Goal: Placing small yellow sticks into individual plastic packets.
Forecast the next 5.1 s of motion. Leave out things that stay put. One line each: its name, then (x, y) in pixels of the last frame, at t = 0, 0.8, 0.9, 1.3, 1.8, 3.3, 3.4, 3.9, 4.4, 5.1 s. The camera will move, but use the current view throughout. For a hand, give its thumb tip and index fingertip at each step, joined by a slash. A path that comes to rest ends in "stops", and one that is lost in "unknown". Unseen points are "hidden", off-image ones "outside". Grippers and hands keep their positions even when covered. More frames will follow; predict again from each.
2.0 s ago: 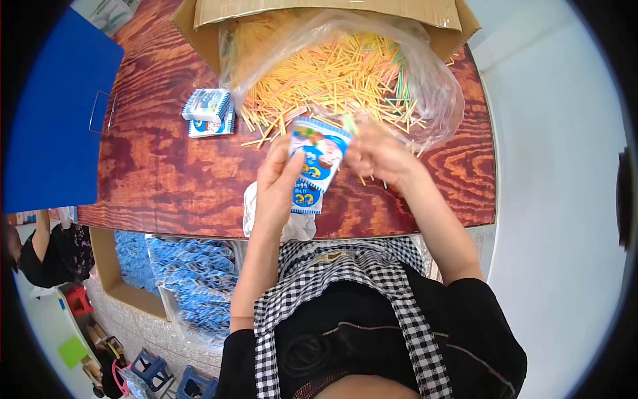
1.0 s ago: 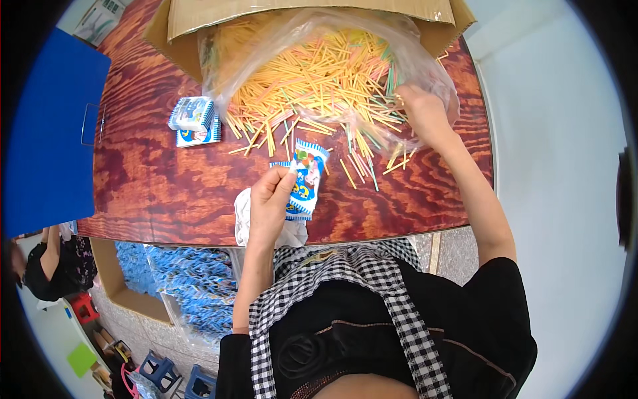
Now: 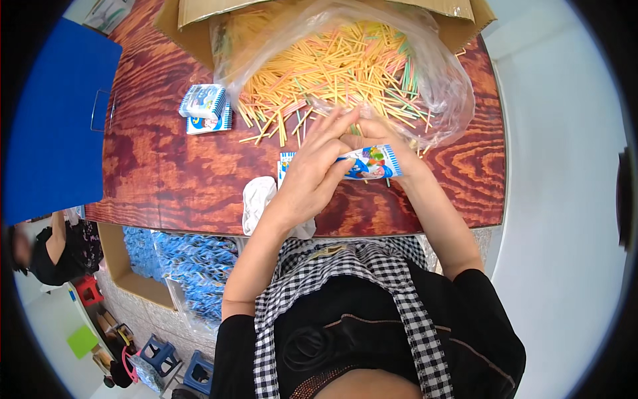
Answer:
blue and white plastic packet: (369, 163) (298, 181) (293, 180) (317, 187) (329, 170) (286, 198) (284, 190) (290, 177) (295, 179) (345, 92)
bunch of yellow and green sticks: (355, 128) (352, 158) (353, 162) (368, 133) (359, 145) (351, 170) (352, 163) (369, 80) (392, 75) (392, 101)
left hand: (351, 161)/(356, 154) (281, 177)/(287, 171) (275, 178)/(282, 171) (301, 175)/(322, 161) (308, 166)/(324, 154) (281, 194)/(282, 190) (277, 189)/(281, 183) (279, 178)/(282, 176) (284, 180)/(286, 176) (332, 94)/(340, 93)
right hand: (353, 122)/(333, 122) (340, 165)/(331, 164) (341, 168)/(331, 162) (365, 121)/(351, 128) (343, 145)/(333, 146) (335, 171)/(325, 170) (337, 162)/(330, 162) (374, 88)/(377, 87) (390, 82)/(392, 84) (380, 101)/(374, 107)

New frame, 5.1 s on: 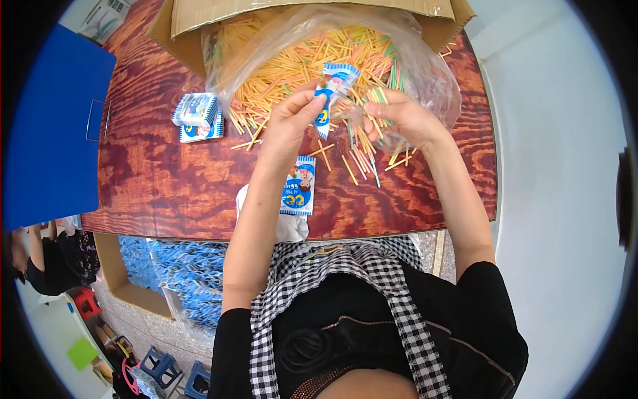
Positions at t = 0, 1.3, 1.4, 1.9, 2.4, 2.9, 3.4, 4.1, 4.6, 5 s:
blue and white plastic packet: (332, 96) (310, 81) (311, 83) (317, 93) (300, 107) (367, 194) (289, 183) (283, 177) (274, 175) (304, 186)
bunch of yellow and green sticks: (378, 103) (395, 56) (391, 57) (351, 110) (377, 109) (358, 153) (348, 166) (350, 165) (346, 171) (352, 167)
left hand: (319, 98)/(327, 97) (304, 91)/(318, 81) (307, 90)/(319, 85) (316, 103)/(324, 93) (298, 123)/(307, 113) (340, 192)/(341, 188) (276, 193)/(277, 191) (273, 179)/(278, 180) (264, 182)/(269, 176) (286, 189)/(289, 180)
right hand: (365, 103)/(361, 109) (388, 57)/(383, 55) (393, 54)/(390, 49) (342, 115)/(334, 91) (366, 99)/(356, 107) (335, 158)/(326, 144) (330, 173)/(322, 174) (330, 172)/(323, 175) (328, 177)/(322, 178) (334, 171)/(328, 174)

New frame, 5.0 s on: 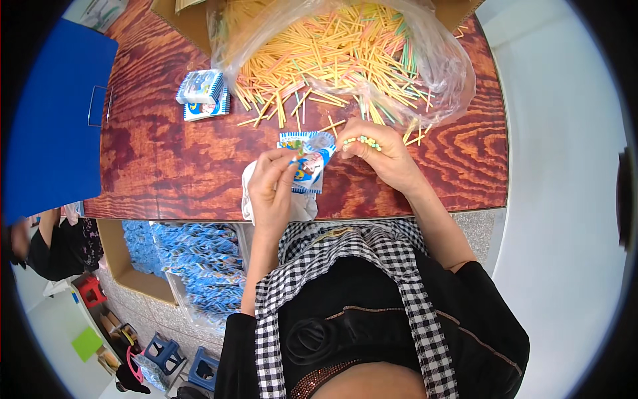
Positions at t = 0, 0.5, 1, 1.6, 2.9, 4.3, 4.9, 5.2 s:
blue and white plastic packet: (312, 163) (328, 160) (330, 162) (324, 152) (352, 165) (335, 155) (244, 143) (222, 146)
bunch of yellow and green sticks: (363, 143) (348, 106) (340, 116) (326, 119) hidden hidden hidden hidden
left hand: (293, 166)/(296, 156) (311, 163)/(314, 153) (314, 165)/(317, 155) (308, 156)/(310, 144) (339, 172)/(334, 157) (208, 122)/(205, 64) (203, 123)/(199, 72) (203, 122)/(182, 77)
right hand: (344, 147)/(338, 149) (343, 84)/(327, 95) (328, 105)/(311, 112) (333, 106)/(298, 106) (372, 166)/(372, 158) (352, 145)/(355, 143) (247, 131)/(250, 125) (214, 137)/(216, 131)

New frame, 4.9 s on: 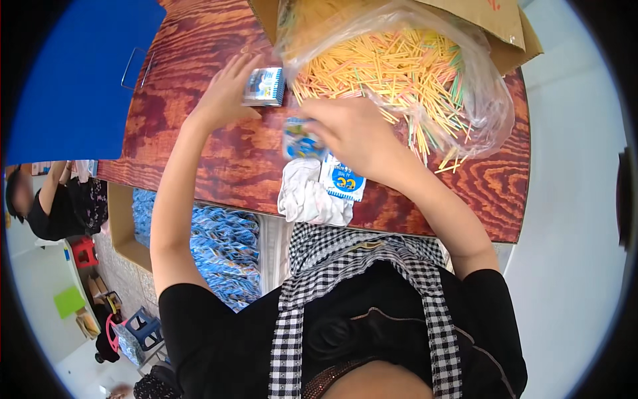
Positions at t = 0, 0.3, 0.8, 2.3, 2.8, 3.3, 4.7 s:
blue and white plastic packet: (303, 139) (271, 137) (262, 125) (266, 108) stops
blue and white plastic packet: (345, 178) (345, 178) (345, 178) (345, 178) (355, 154) (344, 152) (409, 110)
bunch of yellow sticks: hidden hidden hidden hidden (447, 95) (448, 110) (422, 105)
left hand: (250, 110)/(257, 59) (250, 109)/(240, 59) (242, 116)/(222, 78) (335, 167)/(319, 169) (324, 161)/(313, 170) (319, 156)/(309, 160) (379, 123)/(390, 116)
right hand: (309, 127)/(312, 123) (265, 126)/(267, 120) (262, 114)/(265, 111) (420, 104)/(437, 85) (445, 94)/(446, 94) (445, 93)/(432, 95) (403, 105)/(402, 103)

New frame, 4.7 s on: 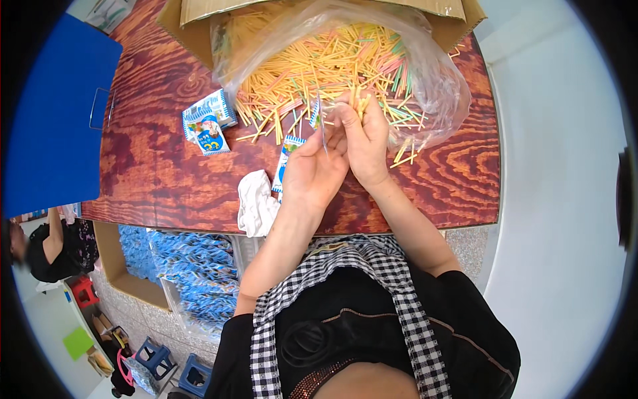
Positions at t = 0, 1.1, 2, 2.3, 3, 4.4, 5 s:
blue and white plastic packet: (318, 118) (323, 169) (320, 176) (305, 171) (320, 188) (285, 184) (297, 184)
bunch of yellow sticks: (359, 103) (361, 133) (361, 150) (380, 127) (361, 151) (353, 166) (357, 167)
left hand: (319, 129)/(328, 120) (325, 173)/(322, 172) (308, 171)/(306, 175) (293, 168)/(297, 168) (302, 175)/(311, 177) (271, 178)/(280, 179) (278, 178)/(283, 177)
right hand: (338, 106)/(338, 104) (347, 142)/(344, 143) (339, 150)/(341, 154) (358, 128)/(357, 134) (337, 150)/(334, 154) (331, 170)/(323, 170) (334, 170)/(326, 170)

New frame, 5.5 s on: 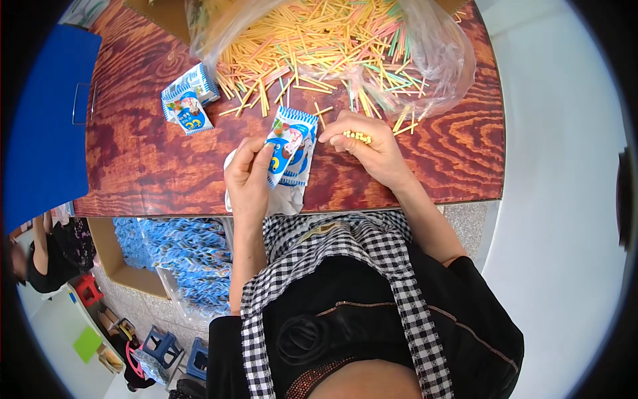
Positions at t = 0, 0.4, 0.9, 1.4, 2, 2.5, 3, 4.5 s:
blue and white plastic packet: (283, 151) (276, 153) (277, 154) (269, 156) (283, 150) (270, 155) (267, 155) (291, 113)
bunch of yellow sticks: (357, 137) (354, 146) (359, 151) (390, 115) (388, 73) (417, 61) (402, 55) (349, 102)
left hand: (268, 147)/(274, 145) (262, 150)/(266, 142) (262, 151)/(265, 145) (255, 151)/(260, 143) (268, 147)/(272, 141) (256, 153)/(260, 145) (253, 154)/(257, 146) (283, 111)/(302, 105)
right hand: (331, 140)/(324, 141) (328, 147)/(322, 145) (331, 154)/(325, 149) (369, 109)/(363, 109) (396, 82)/(394, 76) (401, 59)/(406, 66) (390, 53)/(394, 62) (326, 101)/(324, 96)

